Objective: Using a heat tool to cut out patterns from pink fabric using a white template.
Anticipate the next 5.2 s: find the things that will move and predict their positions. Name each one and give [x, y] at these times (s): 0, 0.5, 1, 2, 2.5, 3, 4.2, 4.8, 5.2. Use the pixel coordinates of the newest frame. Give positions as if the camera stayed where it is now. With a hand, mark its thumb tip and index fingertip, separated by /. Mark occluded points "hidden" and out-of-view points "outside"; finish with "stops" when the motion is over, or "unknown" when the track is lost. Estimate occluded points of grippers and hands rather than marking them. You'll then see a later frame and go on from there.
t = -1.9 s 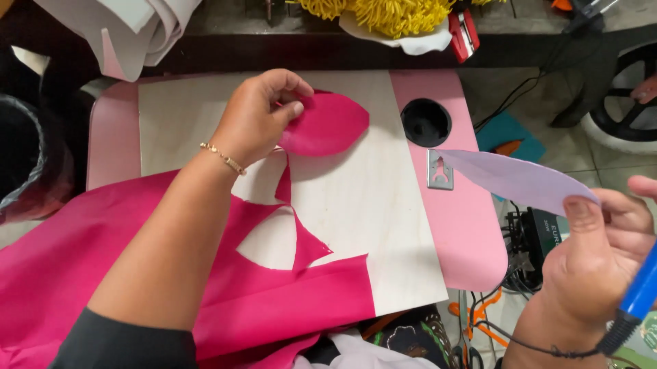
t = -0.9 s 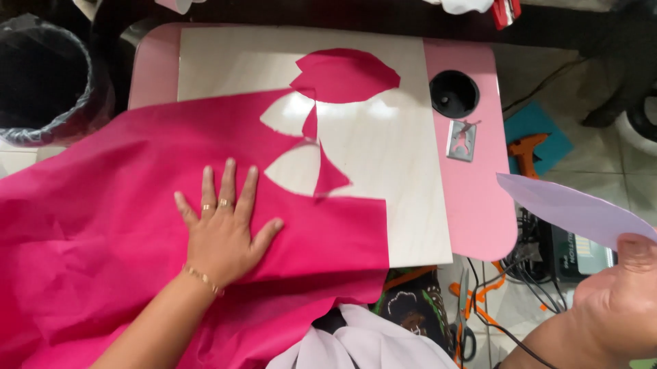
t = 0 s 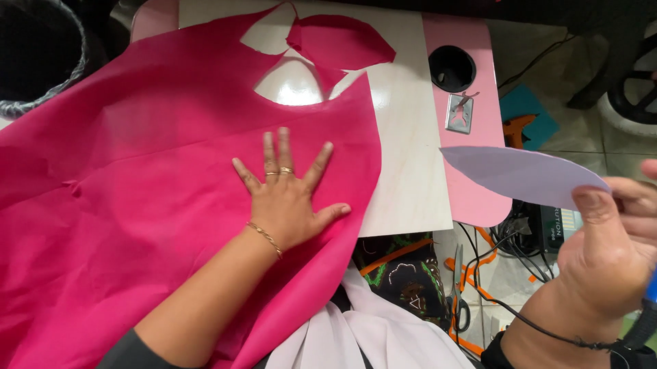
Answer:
pink fabric sheet: [185, 179] [192, 188] [205, 179] [210, 171] [205, 171] [211, 163] [219, 172] stops
white leaf-shaped paper template: [526, 175] [418, 129] [361, 124] [377, 137] [334, 150] [344, 133] stops
blue soldering iron: [651, 290] [560, 154] [470, 137] [476, 150] [397, 143] [414, 155] [425, 169] [418, 164] [417, 162]
left hand: [350, 202]/[324, 140] [409, 251]/[389, 180] [448, 225]/[427, 170] [365, 267]/[373, 208] [365, 260]/[372, 216] [350, 206]/[342, 150] [386, 197]/[377, 143] [392, 202]/[379, 143] [391, 205]/[377, 143]
right hand: [586, 182]/[639, 169] [470, 118]/[559, 79] [407, 117]/[464, 77] [417, 138]/[465, 98] [359, 138]/[379, 97] [376, 147]/[407, 108] [388, 170]/[418, 128] [395, 154]/[410, 120] [396, 150]/[409, 119]

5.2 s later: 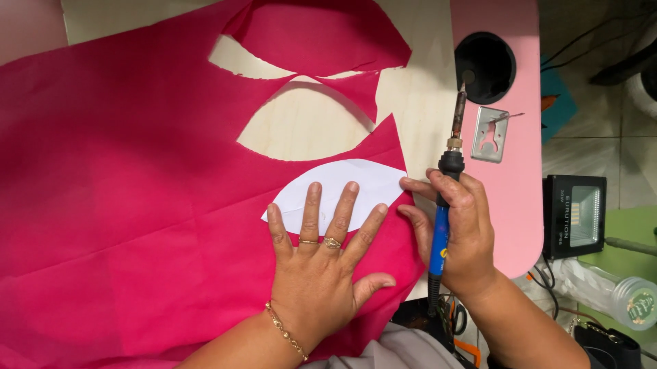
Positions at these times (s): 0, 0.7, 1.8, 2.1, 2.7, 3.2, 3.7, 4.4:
blue soldering iron: [440, 236] [464, 245] [452, 168] [368, 170] [326, 174] [363, 158] [286, 185] [290, 182]
left hand: [402, 283]/[385, 206] [401, 286]/[376, 204] [395, 296]/[361, 205] [395, 294]/[357, 207] [393, 294]/[363, 213] [394, 294]/[363, 210] stops
right hand: [408, 206]/[432, 176] [445, 211]/[456, 182] [358, 171]/[364, 145] [274, 193]/[287, 184] [246, 197]/[260, 193] [258, 187]/[277, 183] [215, 215]/[229, 214] [220, 211]/[234, 209]

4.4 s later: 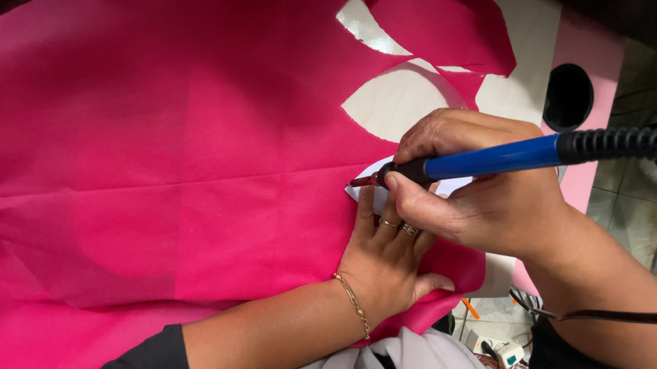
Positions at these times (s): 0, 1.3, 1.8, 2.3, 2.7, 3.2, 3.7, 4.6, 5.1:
blue soldering iron: [491, 158] [519, 135] [534, 127] [557, 118] [573, 114] [596, 115] [611, 116] [603, 123] [585, 128]
left hand: [453, 289]/[447, 201] [455, 290]/[447, 202] [456, 290]/[449, 198] [458, 290]/[450, 199] [460, 288]/[453, 199] [461, 288]/[453, 198] [466, 288]/[457, 197] [486, 277]/[460, 195] [451, 197]/[470, 176]
right hand: [384, 171]/[401, 172] [410, 155]/[426, 151] [421, 147]/[437, 143] [439, 141]/[455, 134] [457, 135]/[473, 130] [480, 131]/[495, 126] [498, 129]/[512, 127] [519, 139]/[529, 137] [518, 145]/[535, 143]

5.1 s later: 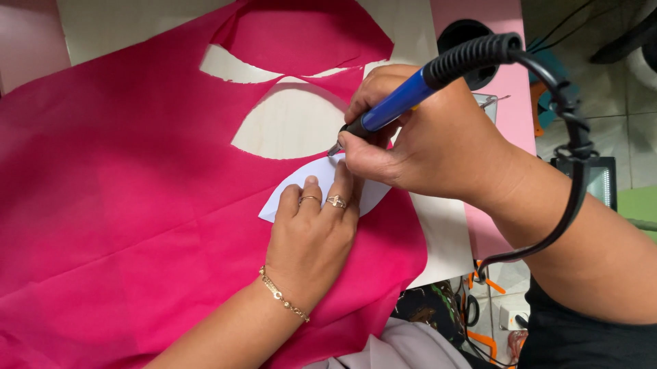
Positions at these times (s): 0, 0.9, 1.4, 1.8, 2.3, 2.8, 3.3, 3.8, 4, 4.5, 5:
blue soldering iron: [395, 103] [440, 108] [460, 109] [473, 113] [481, 122] [497, 124] [506, 128] [496, 130] [499, 130] [508, 132] [524, 137]
right hand: [345, 137]/[354, 131] [375, 132]/[379, 130] [385, 130]/[398, 124] [394, 132]/[410, 127] [403, 137]/[417, 131] [416, 136]/[429, 134] [421, 138]/[436, 135] [415, 139]/[427, 136] [417, 139]/[429, 137] [422, 142]/[436, 139] [432, 147]/[447, 142]

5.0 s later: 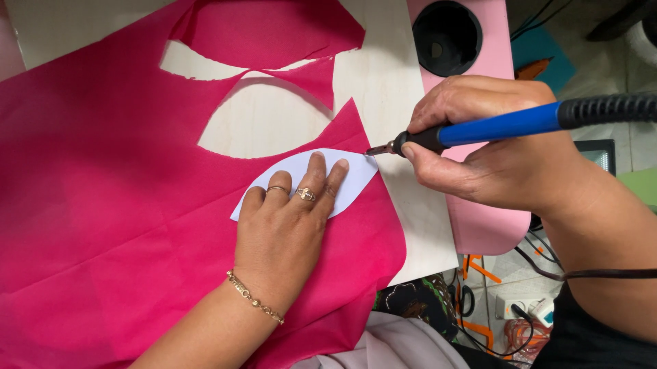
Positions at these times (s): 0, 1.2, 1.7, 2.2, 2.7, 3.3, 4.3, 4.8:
blue soldering iron: [497, 127] [609, 204] [602, 267] [571, 280] [536, 342] outside outside outside
left hand: [309, 190]/[342, 162] [312, 196]/[337, 164] [319, 202]/[337, 165] [324, 198]/[339, 186] [334, 180]/[331, 149] [324, 180]/[332, 162] [310, 177]/[345, 157] [302, 182]/[341, 161]
right hand: [402, 141]/[417, 135] [475, 190]/[495, 164] [474, 220]/[489, 212] [452, 232]/[465, 222] [436, 283]/[455, 276] [271, 342]/[279, 332] [241, 313]/[245, 310] [239, 311]/[244, 306]

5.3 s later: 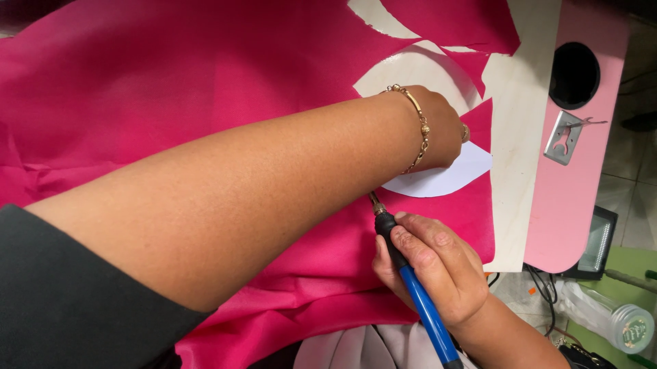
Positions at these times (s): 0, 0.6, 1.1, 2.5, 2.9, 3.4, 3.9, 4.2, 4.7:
blue soldering iron: [427, 312] [433, 314] [471, 294] [509, 250] [516, 252] [528, 259] [542, 259] [548, 258] [547, 262]
left hand: [421, 149]/[455, 142] [419, 149]/[451, 144] [427, 148]/[454, 143] [430, 150]/[445, 146] [421, 150]/[443, 145] [402, 151]/[439, 144] [385, 149]/[427, 151] [386, 148]/[416, 156] [436, 170]/[441, 137]
right hand: [379, 237]/[398, 230] [381, 239]/[402, 233] [400, 231]/[416, 219] [418, 203]/[431, 202] [424, 208]/[435, 204] [436, 213]/[447, 211] [447, 219]/[460, 214] stops

